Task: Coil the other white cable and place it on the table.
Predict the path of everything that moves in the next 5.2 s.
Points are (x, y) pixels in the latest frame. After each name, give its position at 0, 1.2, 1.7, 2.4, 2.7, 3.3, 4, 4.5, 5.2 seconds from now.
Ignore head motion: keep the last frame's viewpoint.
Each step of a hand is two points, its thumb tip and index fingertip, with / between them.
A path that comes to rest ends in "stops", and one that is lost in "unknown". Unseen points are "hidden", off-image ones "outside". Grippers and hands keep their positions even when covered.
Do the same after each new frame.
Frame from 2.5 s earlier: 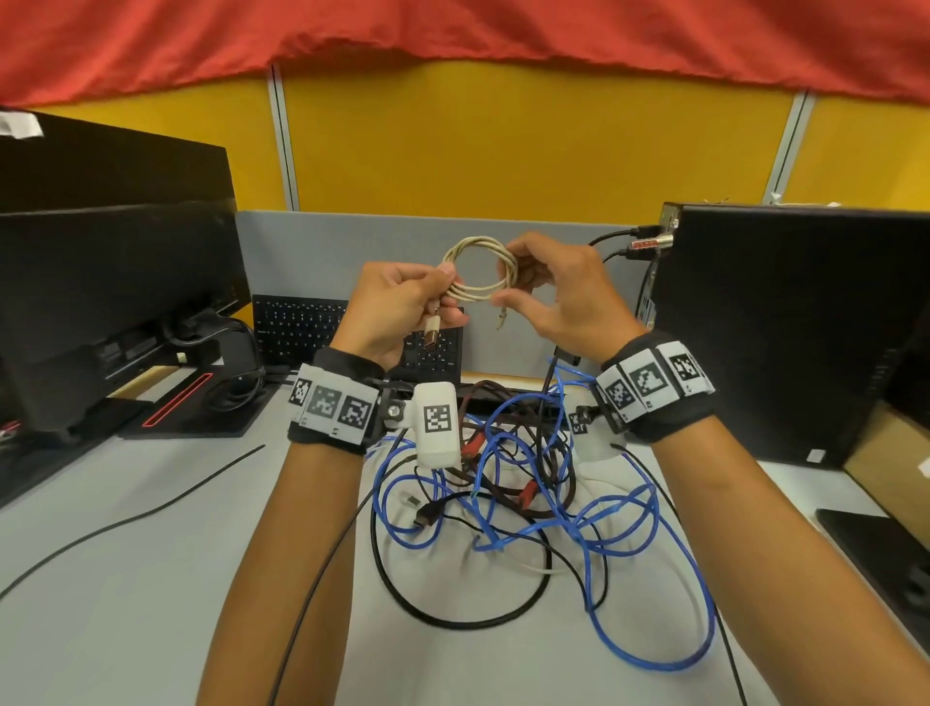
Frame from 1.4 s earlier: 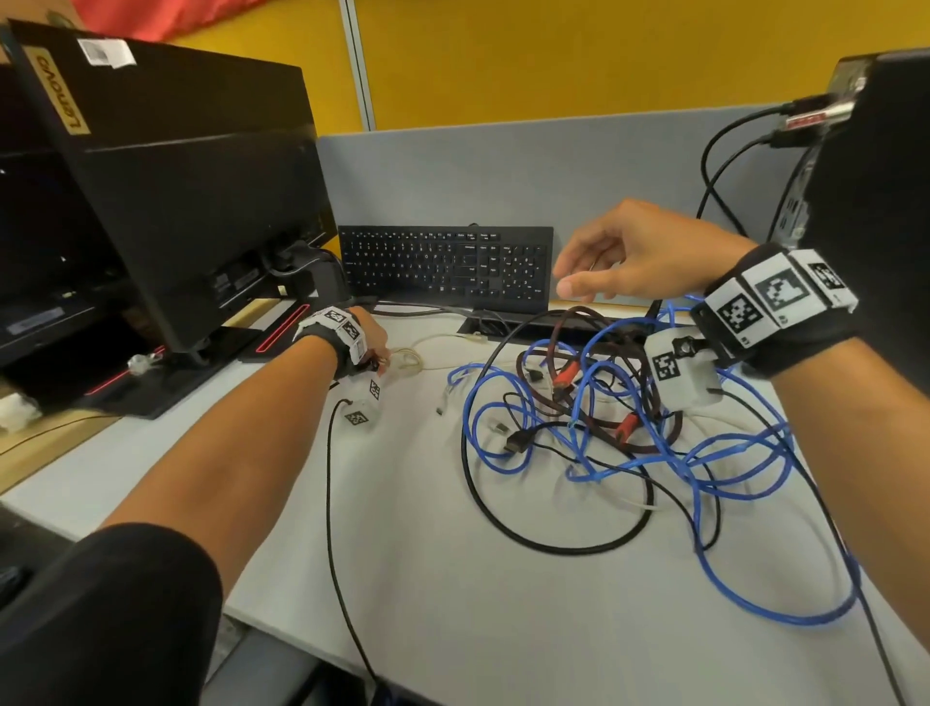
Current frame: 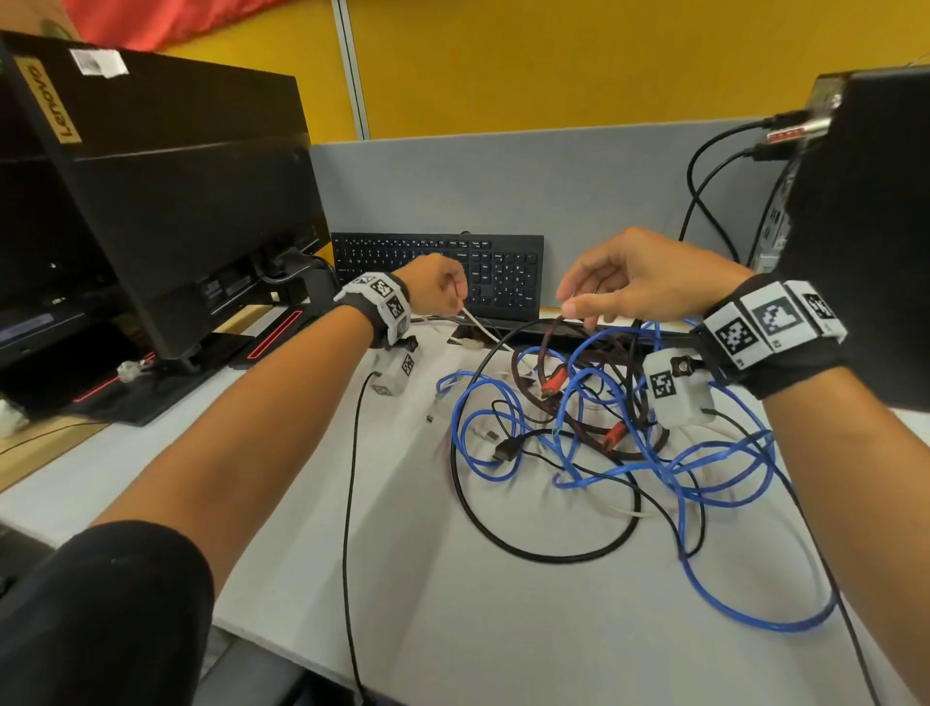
white cable: (501, 344) (612, 121) (582, 63) (610, 211) (608, 189) (559, 182) (526, 146) (584, 53) (605, 10)
left hand: (453, 305)/(460, 300) (498, 104)/(491, 146) (493, 61)/(508, 57) (540, 165)/(548, 167) (551, 151)/(553, 153) (509, 164)/(526, 159) (409, 140)/(415, 132) (511, 109)/(519, 167) (469, 140)/(468, 169)
right hand: (562, 309)/(558, 304) (635, 80)/(619, 108) (546, 122)/(546, 142) (554, 168)/(564, 183) (550, 134)/(563, 147) (538, 145)/(563, 184) (577, 256)/(575, 269) outside/(582, 13) outside

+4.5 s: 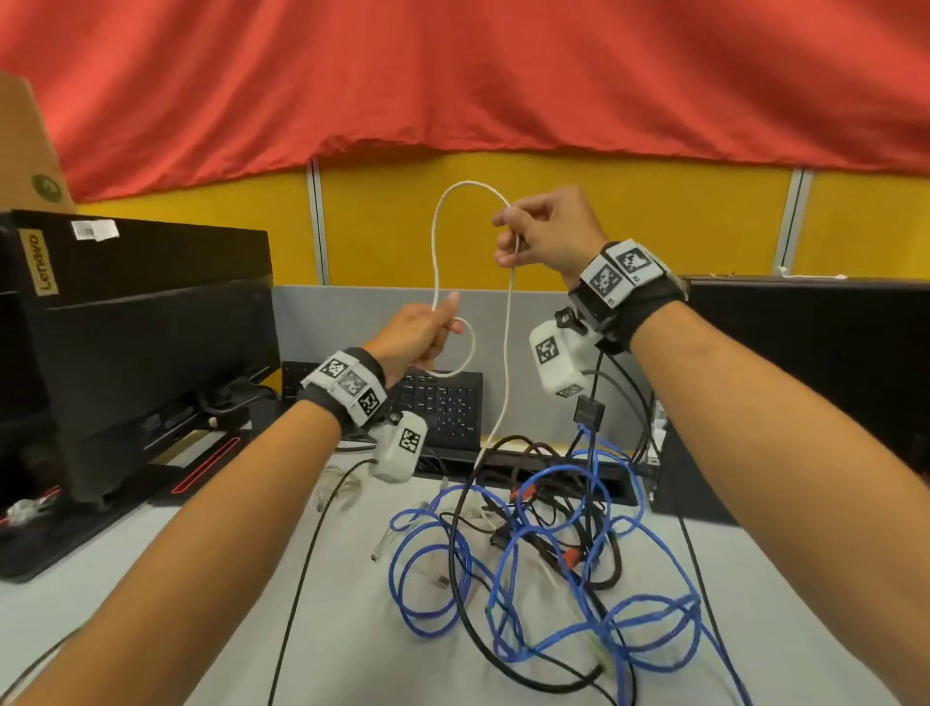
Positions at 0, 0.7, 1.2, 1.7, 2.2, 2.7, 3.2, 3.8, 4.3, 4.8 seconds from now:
white cable: (501, 277) (514, 249) (474, 340) (464, 295) (468, 267) (441, 366) (459, 324) (481, 318) (465, 361) (455, 323)
left hand: (452, 288)/(459, 329) (417, 306)/(416, 330) (425, 256)/(439, 277) (421, 261)/(421, 289) (404, 274)/(391, 296) (431, 327)/(427, 351) (441, 290)/(433, 313) (460, 273)/(443, 297) (425, 302)/(447, 311) (426, 288)/(422, 308)
right hand: (510, 216)/(503, 230) (600, 204)/(593, 214) (494, 358)/(492, 362) (522, 321)/(512, 327) (537, 293)/(534, 300) (507, 302)/(524, 275) (476, 275)/(467, 292) (482, 287)/(485, 312) (491, 350)/(483, 354) (513, 307)/(500, 302)

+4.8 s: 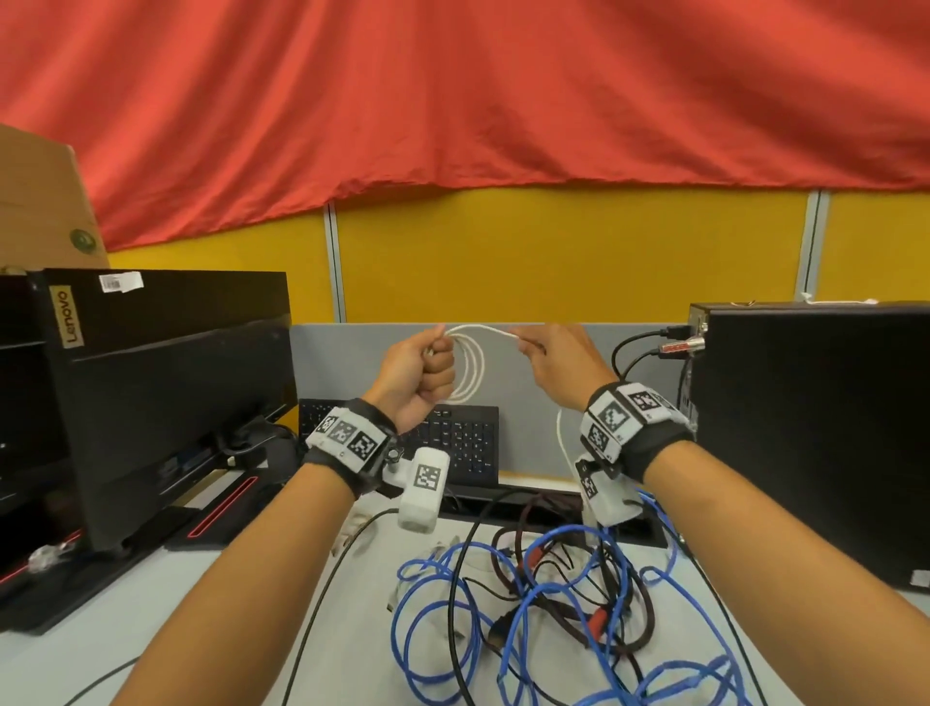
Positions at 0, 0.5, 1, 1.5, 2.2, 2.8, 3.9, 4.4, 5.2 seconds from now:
white cable: (468, 361) (434, 375) (485, 398) (515, 395) (520, 404) (503, 375) (412, 345) (439, 350) (479, 379)
left hand: (438, 326)/(434, 347) (395, 366)/(411, 363) (465, 358)/(450, 388) (490, 353)/(477, 383) (501, 361)/(490, 386) (475, 338)/(481, 369) (373, 315)/(383, 338) (409, 313)/(397, 344) (455, 334)/(434, 371)
right hand: (526, 342)/(513, 337) (459, 449)/(500, 458) (530, 310)/(524, 325) (531, 333)/(526, 359) (526, 362)/(534, 380) (502, 396)/(493, 393) (546, 452)/(549, 469) (494, 404)/(505, 429) (537, 348)/(521, 366)

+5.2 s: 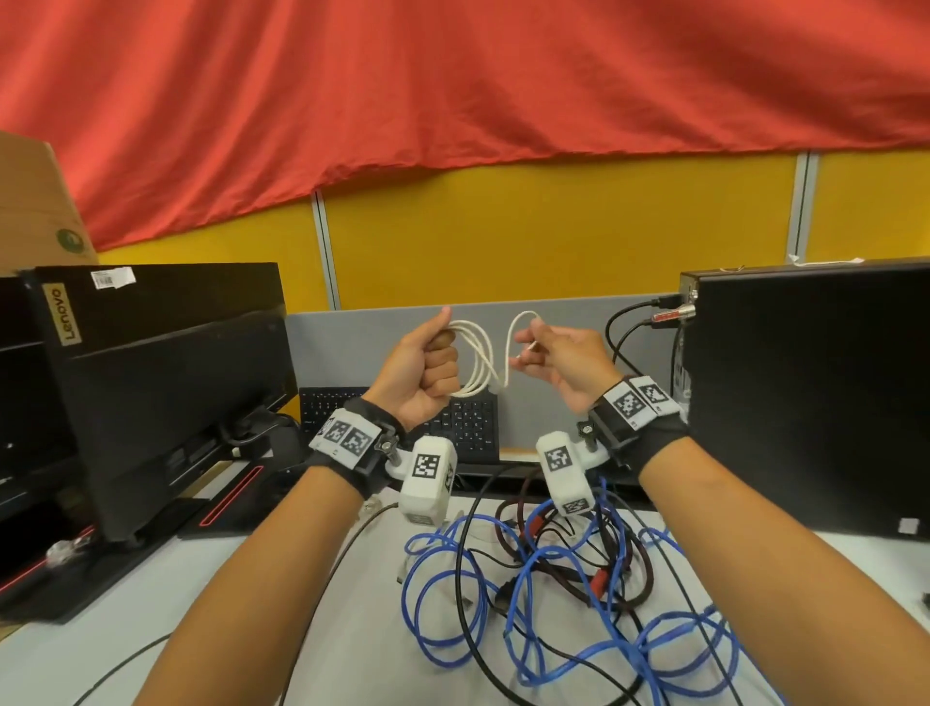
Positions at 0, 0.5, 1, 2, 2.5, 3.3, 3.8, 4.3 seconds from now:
white cable: (475, 357) (490, 368) (484, 365) (496, 382) (499, 399) (445, 334) (495, 346) (451, 336)
left hand: (449, 313)/(429, 350) (465, 320)/(448, 350) (459, 322)/(450, 348) (479, 338)/(479, 361) (492, 336)/(496, 376) (411, 297)/(420, 328) (458, 309)/(466, 341) (413, 306)/(428, 332)
right hand: (530, 324)/(516, 342) (519, 353)/(511, 317) (489, 351)/(481, 373) (498, 352)/(503, 375) (495, 354)/(514, 385) (515, 354)/(516, 376) (504, 320)/(489, 342) (517, 374)/(519, 388)

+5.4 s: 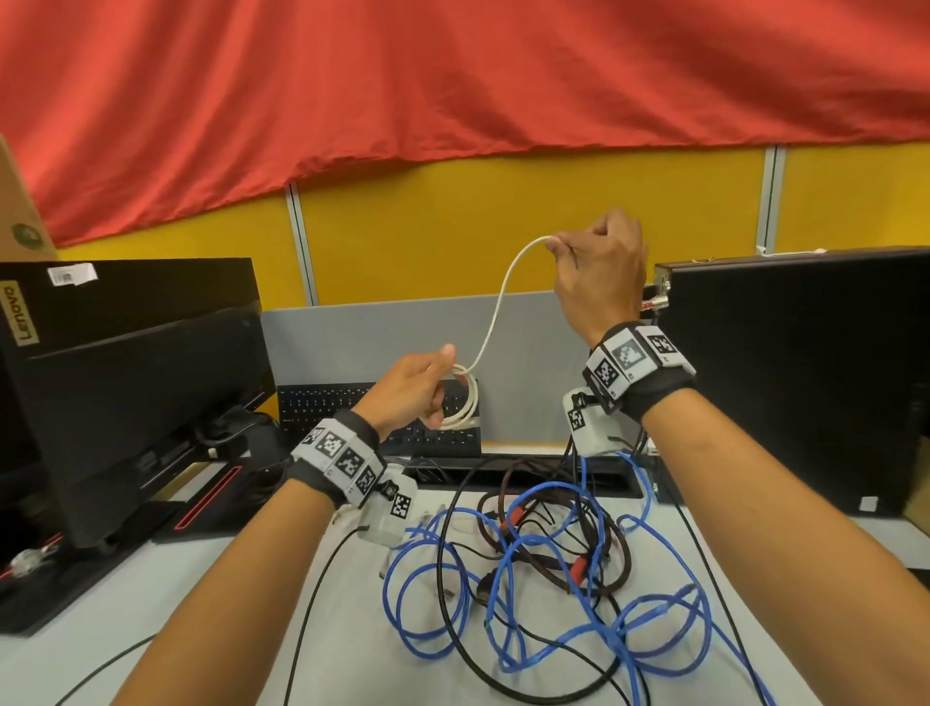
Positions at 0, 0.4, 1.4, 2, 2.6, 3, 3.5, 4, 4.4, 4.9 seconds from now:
white cable: (462, 393) (490, 388) (420, 364) (445, 399) (455, 352) (474, 363) (468, 363) (453, 367) (433, 362) (460, 386)
left hand: (455, 345)/(467, 381) (473, 341)/(485, 374) (382, 330)/(404, 356) (430, 377)/(443, 378) (434, 329)/(439, 336) (452, 326)/(467, 340) (454, 329)/(466, 339) (440, 336)/(454, 349) (412, 331)/(425, 340) (464, 397)/(468, 376)
right hand: (552, 238)/(553, 242) (518, 322)/(517, 341) (523, 325)/(523, 334) (524, 257)/(522, 262) (545, 253)/(539, 252) (533, 289)/(533, 296) (481, 338)/(471, 352) (475, 374)/(481, 387) (500, 341)/(501, 347) (482, 321)/(477, 323)

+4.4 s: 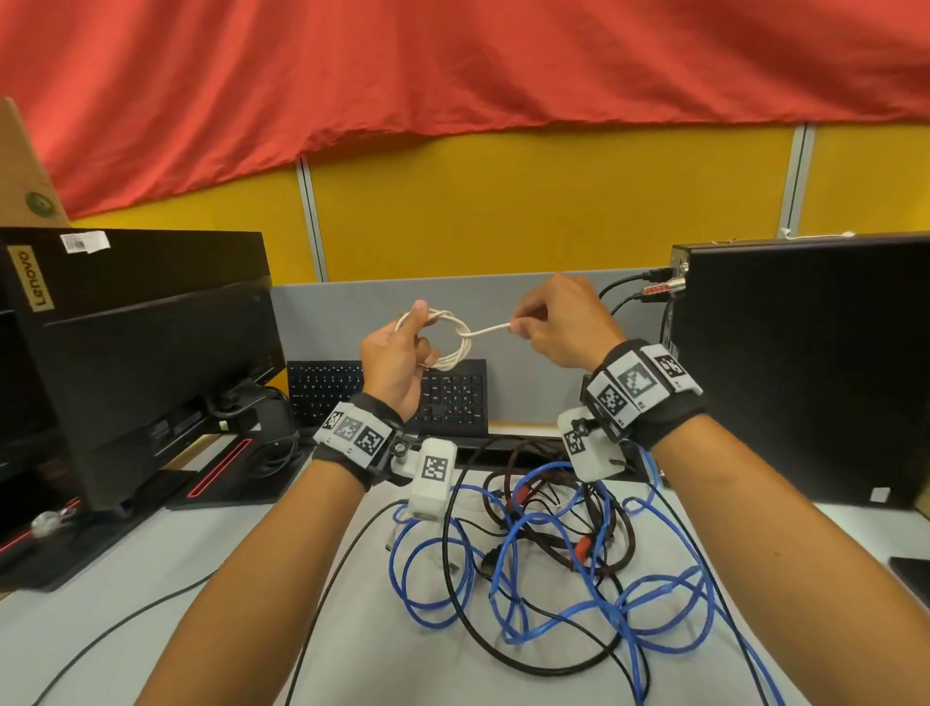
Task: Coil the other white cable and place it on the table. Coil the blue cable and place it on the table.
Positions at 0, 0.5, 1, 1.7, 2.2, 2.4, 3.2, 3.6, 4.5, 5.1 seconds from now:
white cable: (443, 339) (468, 365) (483, 349) (492, 353) (456, 403) (406, 425) hidden hidden (344, 482) (344, 482)
blue cable: (555, 560) (555, 560) (555, 560) (555, 560) (555, 560) (555, 560) (555, 560) (554, 569) (557, 511) (556, 511)
left hand: (423, 308)/(436, 317) (474, 375)/(478, 354) (468, 316)/(484, 341) (475, 323)/(481, 350) (455, 367)/(444, 397) (407, 395)/(395, 418) (409, 482)/(409, 488) (442, 456)/(418, 455) (455, 323)/(455, 342) (462, 267)/(449, 307)
right hand: (512, 320)/(512, 326) (494, 299)/(489, 300) (504, 302)/(508, 311) (490, 347)/(489, 352) (478, 401)/(479, 385) (486, 418)/(485, 407) (493, 429)/(489, 426) (503, 432)/(499, 428) (525, 321)/(521, 323) (498, 336)/(491, 333)

